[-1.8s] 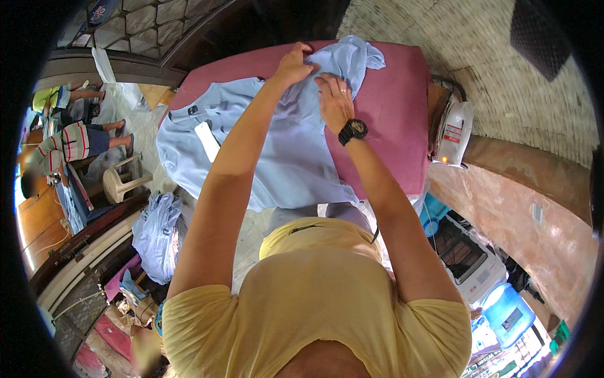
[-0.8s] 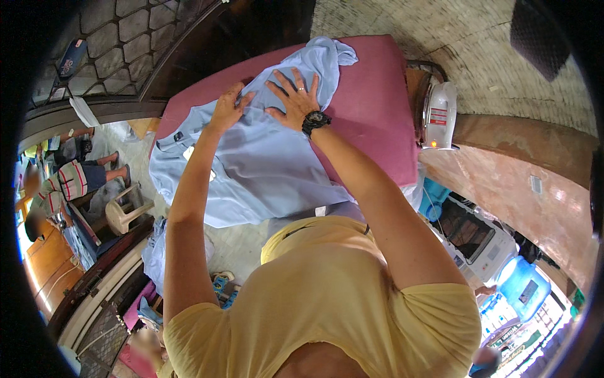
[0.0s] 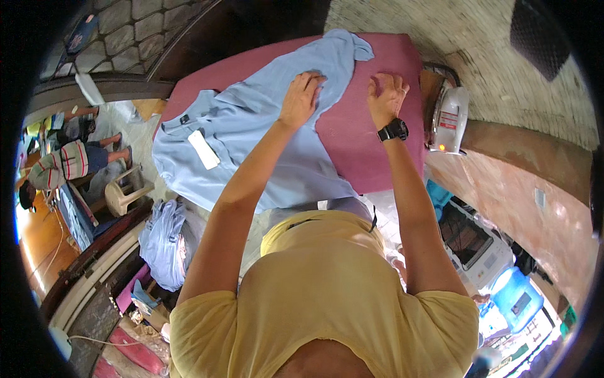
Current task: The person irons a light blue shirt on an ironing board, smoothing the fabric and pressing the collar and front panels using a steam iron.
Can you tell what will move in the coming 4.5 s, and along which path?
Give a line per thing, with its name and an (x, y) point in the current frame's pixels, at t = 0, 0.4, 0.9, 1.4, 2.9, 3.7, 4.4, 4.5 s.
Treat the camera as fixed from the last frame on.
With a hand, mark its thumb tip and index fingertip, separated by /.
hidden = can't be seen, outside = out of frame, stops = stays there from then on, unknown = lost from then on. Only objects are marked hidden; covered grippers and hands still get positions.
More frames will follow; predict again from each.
light blue shirt: (247, 132) (254, 123) (245, 130) (248, 126) (269, 135) (264, 138) (237, 146) (255, 145)
white steam iron: (449, 120) (449, 120) (451, 115) (442, 112) (297, 98) (291, 100) (246, 84) (250, 86)
left hand: (321, 91)/(324, 78) (328, 92)/(332, 76) (333, 97)/(340, 79) (333, 83)/(336, 71) (257, 77)/(249, 75) (242, 87)/(232, 85) (265, 105)/(257, 107) (325, 144)/(313, 145)
right hand: (365, 82)/(370, 77) (334, 72)/(343, 72) (438, 94)/(461, 106) (444, 91)/(455, 91) (292, 100)/(312, 88) (283, 103)/(301, 88) (234, 84)/(261, 73) (237, 86)/(264, 76)

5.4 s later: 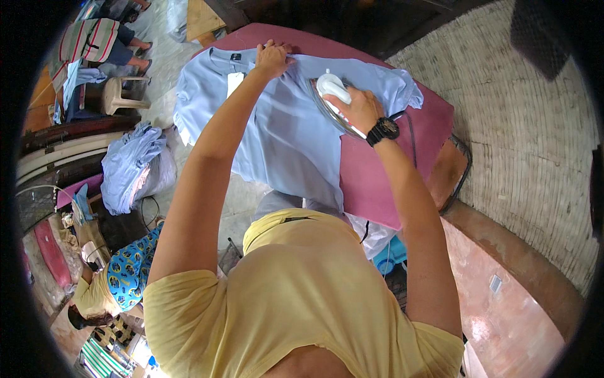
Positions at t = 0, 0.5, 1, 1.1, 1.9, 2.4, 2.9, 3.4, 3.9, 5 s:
white steam iron: (337, 102) (311, 74) (360, 90) (355, 76) (340, 71) (332, 90) (355, 111) (360, 82) (330, 86) (447, 186)
left hand: (290, 60)/(290, 49) (284, 41)/(287, 34) (309, 61)/(298, 55) (306, 59)/(297, 52) (299, 41)/(293, 50) (301, 38)/(298, 37) (300, 40)/(296, 45) (298, 39)/(288, 42) (300, 34)/(293, 48) (304, 62)/(299, 59)
right hand: (326, 99)/(346, 95) (299, 68)/(321, 74) (357, 72)/(371, 85) (349, 62)/(365, 75) (330, 64)/(348, 70) (320, 83)/(339, 82) (346, 104)/(364, 106) (351, 68)/(369, 79) (324, 81)/(341, 82) (463, 169)/(461, 181)

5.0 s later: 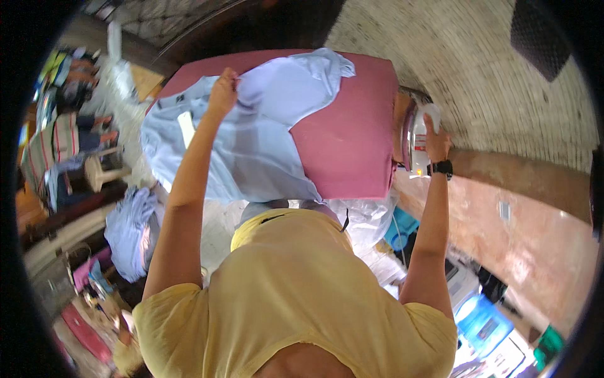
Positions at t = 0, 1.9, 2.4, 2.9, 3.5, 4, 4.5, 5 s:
light blue shirt: (247, 132) (161, 336) (122, 230) (123, 227) (186, 173) (205, 160) (210, 144) (218, 145)
right hand: (425, 116)/(431, 130) (243, 188)/(239, 181) (236, 4)/outside (333, 3)/outside (357, 51)/(355, 41) (359, 57)/(360, 41) (322, 80)/(331, 73) (334, 91)/(334, 82)

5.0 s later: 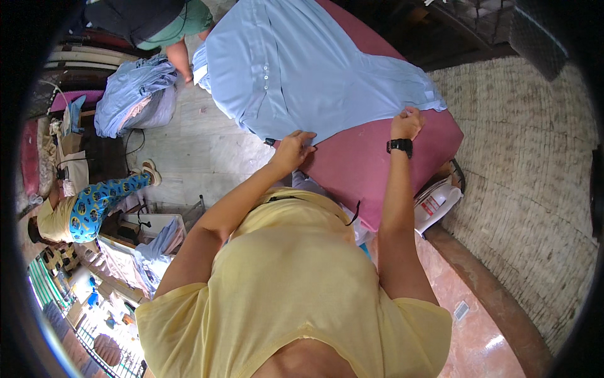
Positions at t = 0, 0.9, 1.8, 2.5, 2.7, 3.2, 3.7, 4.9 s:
light blue shirt: (302, 76) (326, 43) (346, 42) (341, 52) (341, 52) (341, 52) (344, 56) (326, 60)
white steam iron: (435, 203) (435, 203) (435, 203) (432, 206) (441, 204) (369, 82) (384, 106) (375, 97)
left hand: (314, 149)/(315, 136) (391, 61)/(390, 56) (380, 68)/(393, 66) (372, 112)/(395, 99) (378, 106)/(394, 97) (396, 32)/(397, 38) (392, 57)/(388, 51) (359, 54)/(359, 49)
right hand: (405, 115)/(411, 109) (377, 94)/(395, 95) (372, 88)/(394, 83) (444, 205)/(438, 213) (451, 194)/(443, 201) (381, 65)/(380, 81) (390, 98)/(394, 111) (374, 84)/(377, 96)

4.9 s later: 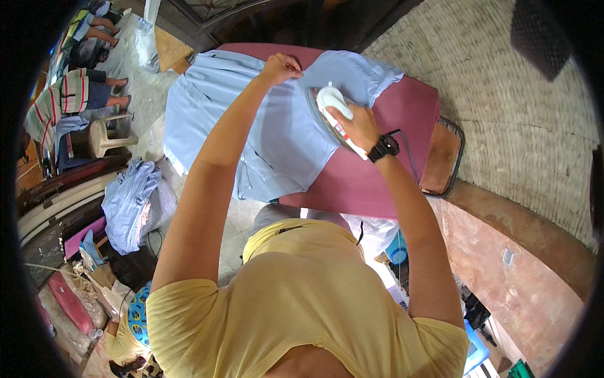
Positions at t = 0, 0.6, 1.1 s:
light blue shirt: (274, 123) (259, 128) (256, 140)
white steam iron: (337, 119) (321, 87) (333, 142)
left hand: (300, 76)/(298, 70) (316, 180)/(317, 160) (310, 181)/(318, 162)
right hand: (329, 107)/(339, 111) (310, 56)/(323, 70) (323, 121)/(330, 119)

